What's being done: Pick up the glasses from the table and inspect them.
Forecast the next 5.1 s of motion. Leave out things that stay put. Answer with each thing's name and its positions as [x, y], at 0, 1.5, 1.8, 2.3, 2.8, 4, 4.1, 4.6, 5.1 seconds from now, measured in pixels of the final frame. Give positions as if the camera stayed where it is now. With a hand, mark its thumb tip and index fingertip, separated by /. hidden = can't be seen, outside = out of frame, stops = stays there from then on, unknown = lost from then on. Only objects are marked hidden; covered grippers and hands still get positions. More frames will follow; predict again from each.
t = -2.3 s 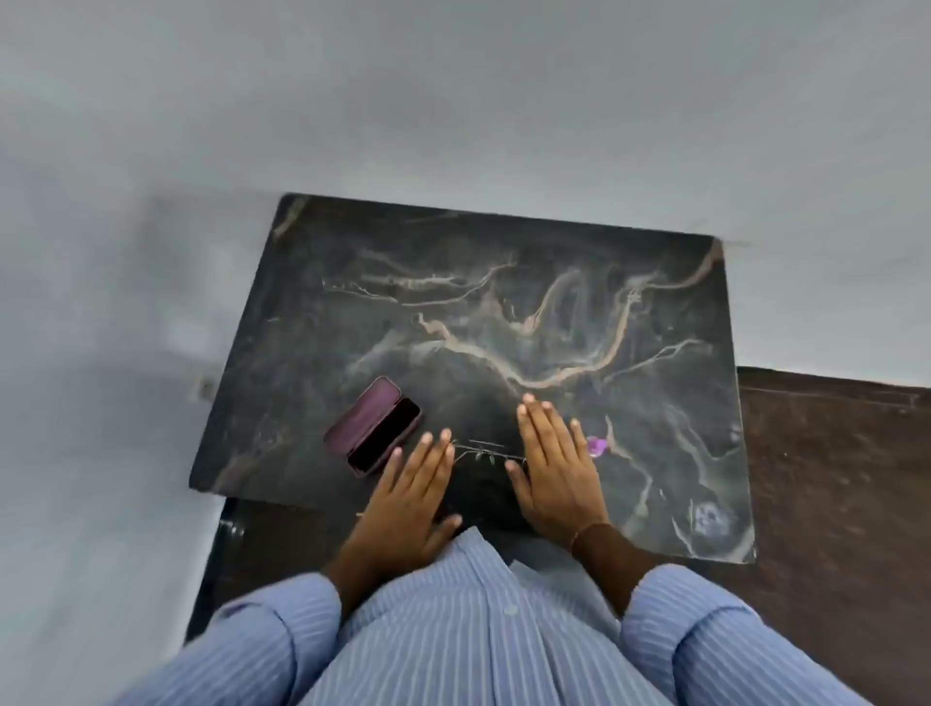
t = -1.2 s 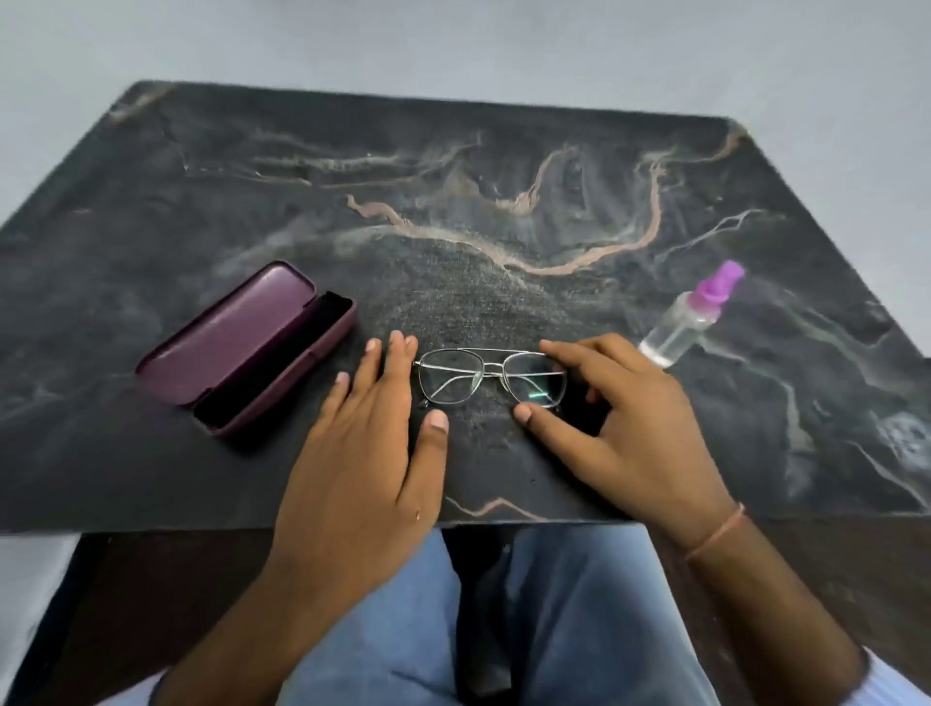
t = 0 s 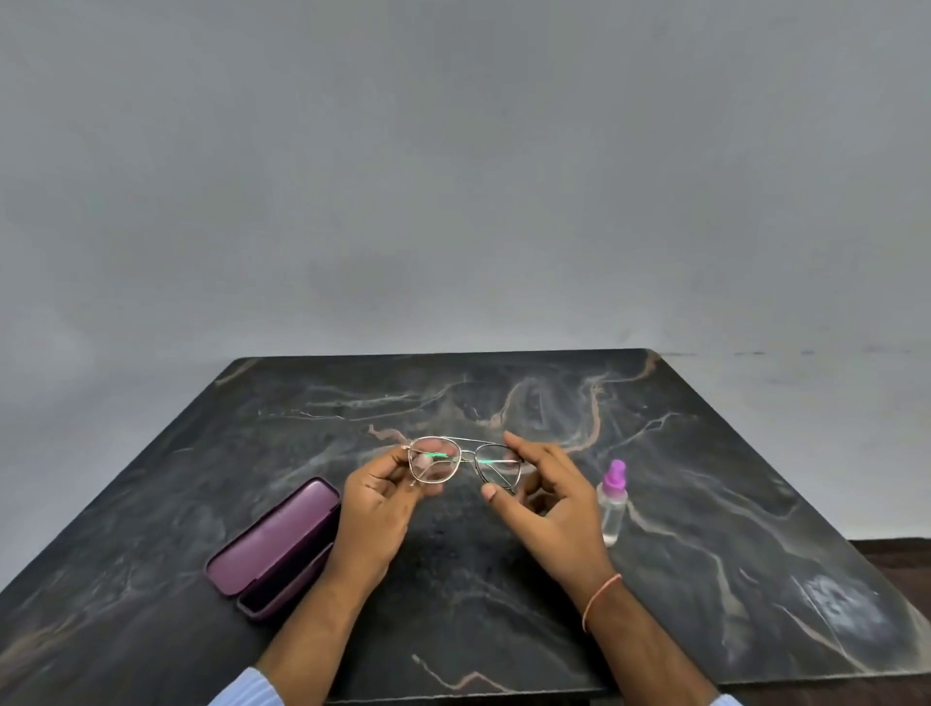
metal-framed glasses: [467, 459] [473, 453] [476, 450] [478, 449] [477, 453] [480, 460] [484, 464] [489, 464] [480, 463]
left hand: [431, 446]/[441, 436] [412, 464]/[427, 450] [402, 468]/[418, 444] [400, 470]/[409, 443] [405, 492]/[427, 436] [457, 486]/[442, 442] [460, 489]/[447, 445] [464, 491]/[450, 446] [457, 488]/[441, 442]
right hand: [489, 488]/[504, 434] [503, 477]/[530, 422] [508, 474]/[534, 422] [506, 476]/[535, 426] [508, 472]/[538, 419] [478, 478]/[479, 462] [482, 474]/[476, 467] [492, 466]/[482, 468] [509, 454]/[506, 442]

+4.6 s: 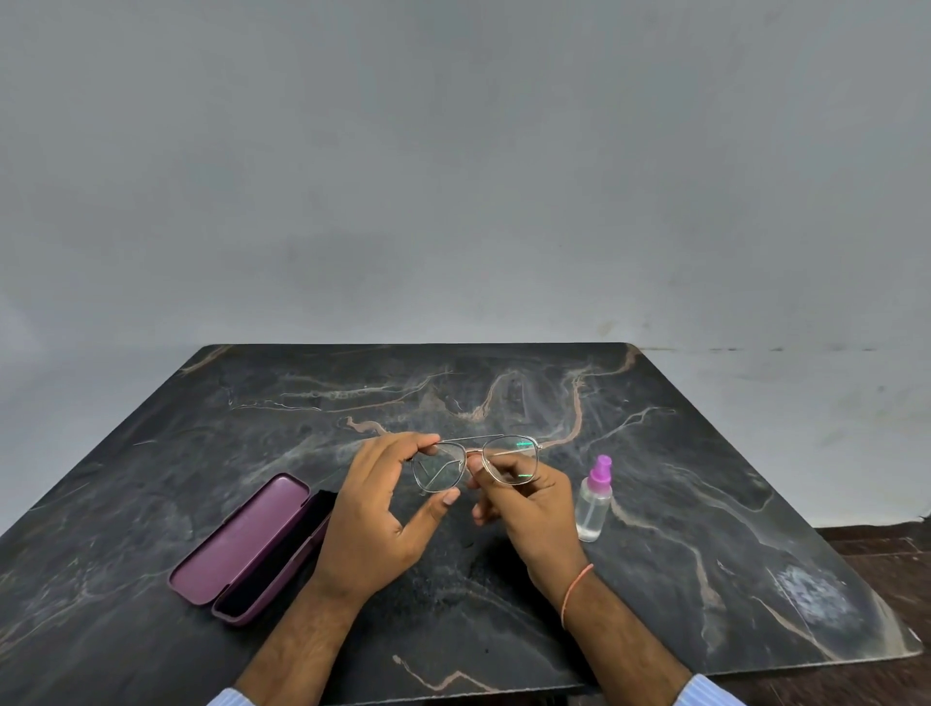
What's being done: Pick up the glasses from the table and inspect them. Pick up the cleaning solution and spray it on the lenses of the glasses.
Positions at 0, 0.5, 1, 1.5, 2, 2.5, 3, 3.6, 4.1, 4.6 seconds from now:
metal-framed glasses: [474, 459] [465, 458] [452, 459] [447, 451] [447, 449] [446, 445] [447, 444] [449, 447] stops
clear spray bottle with purple top: [595, 499] [595, 499] [595, 499] [595, 499] [595, 499] [590, 503] [557, 518] [505, 484] [501, 488] [464, 515]
left hand: [448, 486]/[434, 440] [441, 484]/[425, 436] [428, 489]/[408, 443] [424, 482]/[404, 436] [429, 476]/[411, 430] [429, 473]/[411, 426] [431, 473]/[415, 427] stops
right hand: [477, 461]/[467, 463] [494, 449]/[492, 436] [510, 444]/[507, 436] [501, 458]/[525, 419] [566, 511]/[605, 471] [571, 500]/[604, 451] [559, 498]/[528, 440] [490, 496]/[490, 429] [492, 494]/[482, 444] [450, 525]/[440, 457]

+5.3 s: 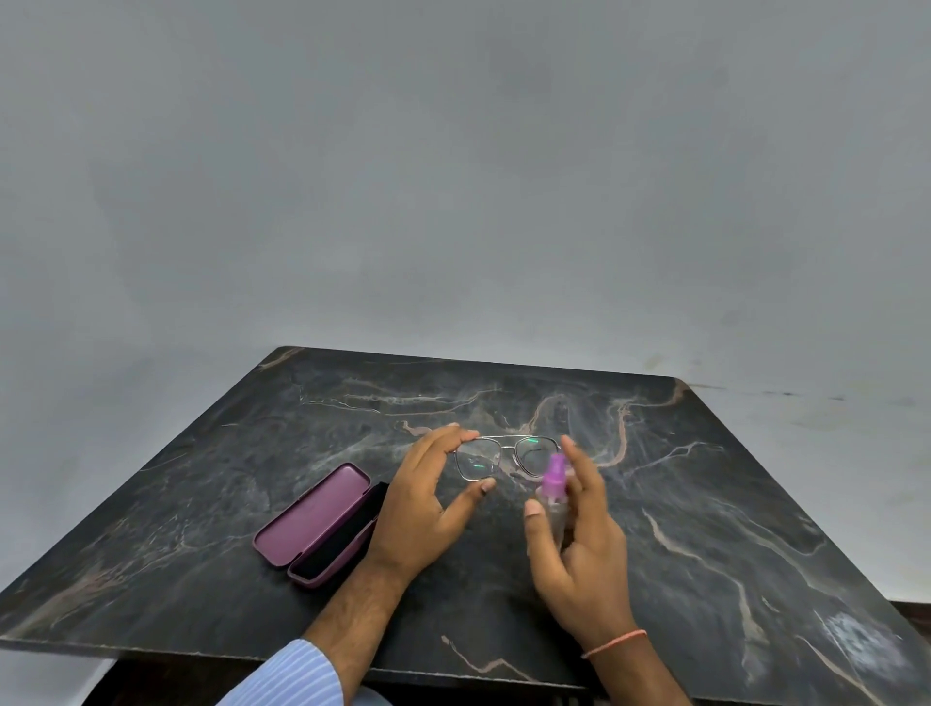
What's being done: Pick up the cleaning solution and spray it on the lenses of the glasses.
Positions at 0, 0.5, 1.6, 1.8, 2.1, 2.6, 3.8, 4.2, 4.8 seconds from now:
metal-framed glasses: [508, 453] [497, 444] [424, 404] [419, 406] [410, 418] [436, 454] [517, 491] [521, 471] [485, 446]
clear spray bottle with purple top: [553, 492] [615, 519] [623, 534] stops
left hand: [490, 475]/[477, 433] [481, 468]/[466, 424] [422, 451]/[442, 430] [416, 454]/[438, 433] [422, 460]/[445, 435] [462, 473]/[467, 438] [510, 556]/[489, 475] [512, 516]/[491, 446] [478, 487]/[461, 437]
right hand: [533, 504]/[559, 443] [586, 520]/[622, 495] [467, 489]/[451, 505] [473, 476]/[462, 478] [489, 463]/[479, 462] [527, 441]/[522, 443] [582, 427]/[574, 429] [596, 422]/[587, 433] [619, 517]/[662, 488]

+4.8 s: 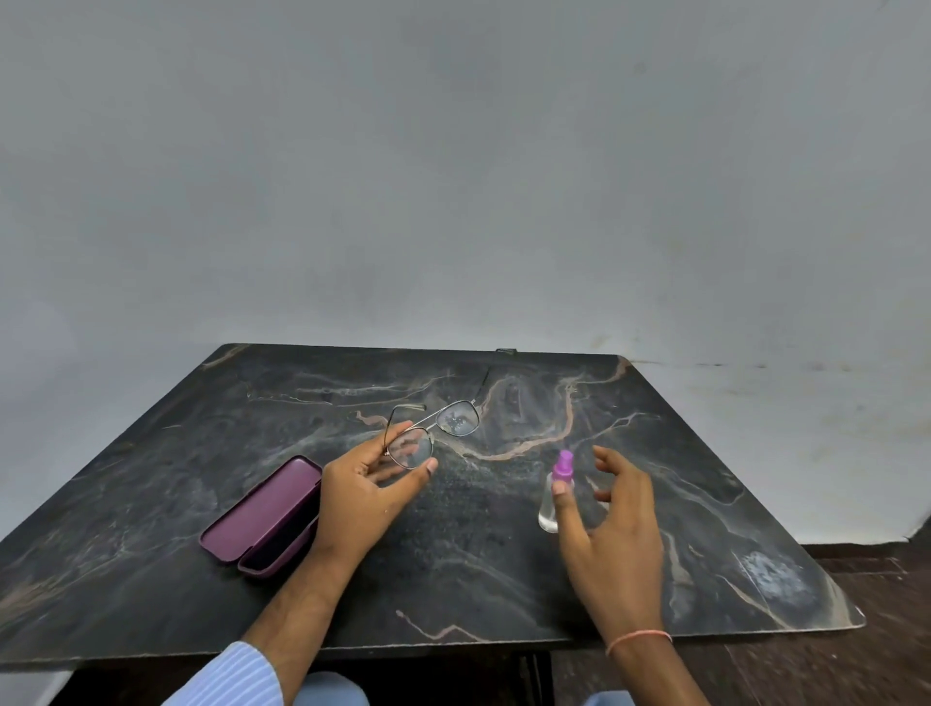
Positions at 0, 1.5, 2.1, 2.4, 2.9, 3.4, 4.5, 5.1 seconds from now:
metal-framed glasses: [433, 428] [438, 446] [441, 449] [440, 449] [438, 451] [448, 457] [466, 522] [486, 503]
clear spray bottle with purple top: [556, 492] [491, 466] [485, 484] [459, 492] [484, 475] [588, 467] stops
left hand: [429, 468]/[410, 420] [446, 484]/[435, 434] [446, 486]/[434, 434] [451, 484]/[444, 430] [446, 484]/[437, 435] [445, 484]/[430, 434] [435, 530]/[433, 470] [427, 498]/[423, 438]
right hand: [559, 484]/[596, 454] [490, 478]/[485, 435] [482, 495]/[471, 451] [454, 502]/[440, 460] [470, 481]/[474, 434] [571, 462]/[590, 443] [541, 483]/[520, 493] [526, 509]/[519, 504]

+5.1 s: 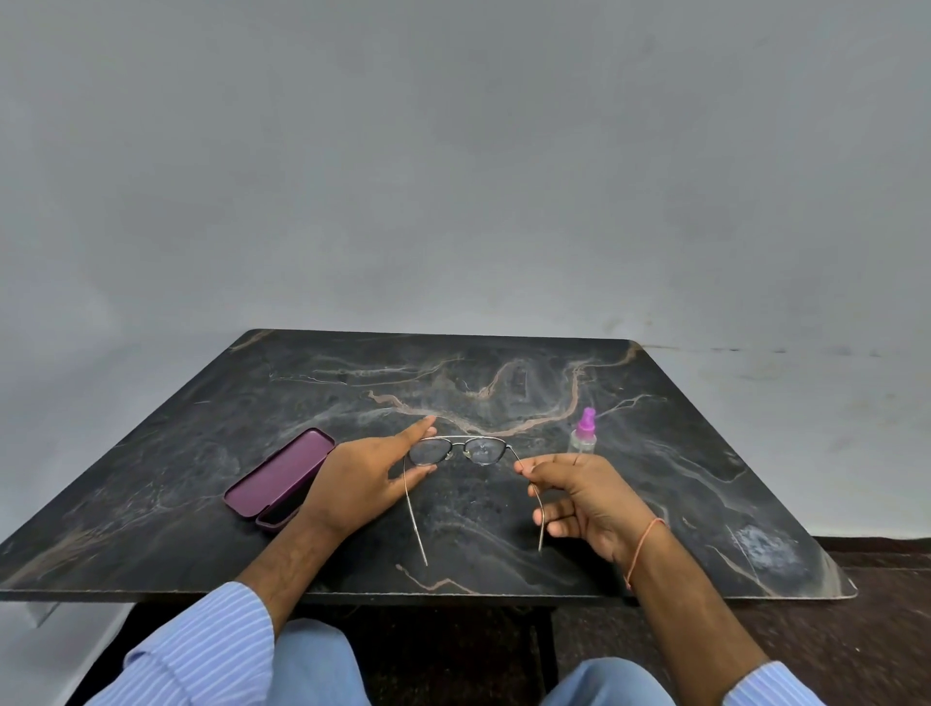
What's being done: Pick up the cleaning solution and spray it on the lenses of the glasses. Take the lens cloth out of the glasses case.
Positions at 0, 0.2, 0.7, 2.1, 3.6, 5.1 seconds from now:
metal-framed glasses: [458, 450] [462, 448] [469, 449] [383, 471] stops
black lens cloth: [288, 501] [288, 501] [288, 501] [288, 501] [387, 473] [446, 479]
left hand: [428, 466]/[424, 411] [426, 469]/[419, 417] [427, 456]/[416, 409] [302, 507]/[283, 445] [364, 449]/[387, 462] [427, 448]/[451, 448]
right hand: [520, 477]/[514, 473] [517, 478]/[513, 476] [515, 478]/[511, 481] [364, 462]/[371, 469] [407, 451]/[415, 446] [473, 458]/[461, 458]

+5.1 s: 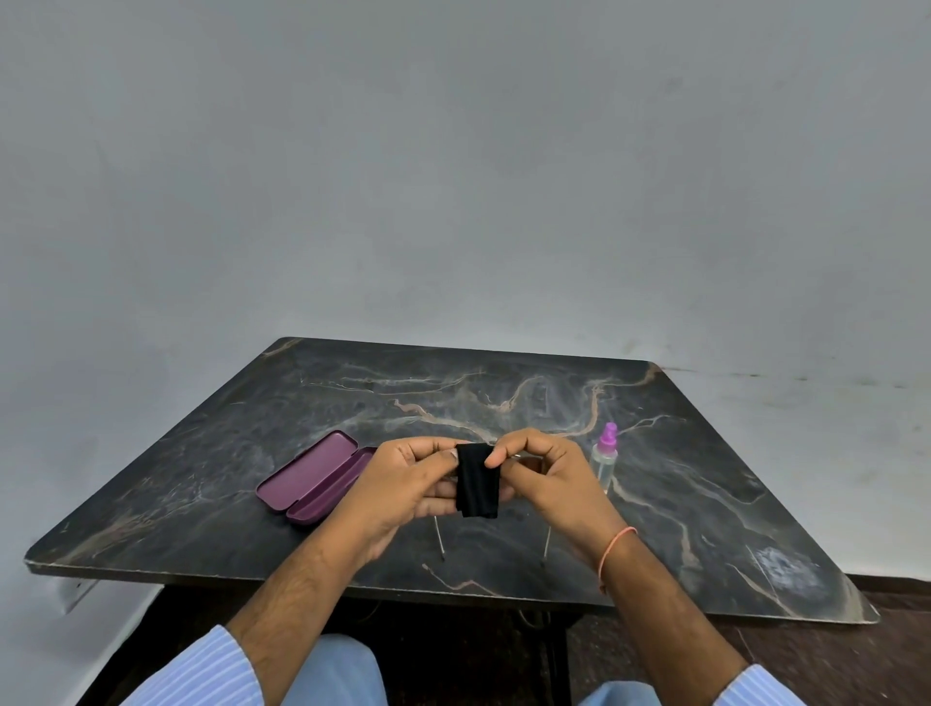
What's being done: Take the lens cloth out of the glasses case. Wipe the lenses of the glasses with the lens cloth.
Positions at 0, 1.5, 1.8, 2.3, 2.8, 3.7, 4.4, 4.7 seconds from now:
metal-framed glasses: [518, 459] [487, 459] [484, 464] [479, 439] [486, 442] [486, 464] stops
black lens cloth: [477, 480] [553, 477] [539, 497] [526, 524] [508, 464] [513, 468] [501, 473] [503, 467]
left hand: [457, 452]/[481, 453] [450, 459]/[444, 460] [452, 431]/[442, 431] [445, 392]/[440, 392] [438, 404]/[436, 408] [476, 495]/[467, 436] stops
right hand: [500, 464]/[490, 463] [556, 476]/[556, 462] [540, 496]/[538, 484] [524, 520]/[519, 515] [519, 455]/[507, 458] stops

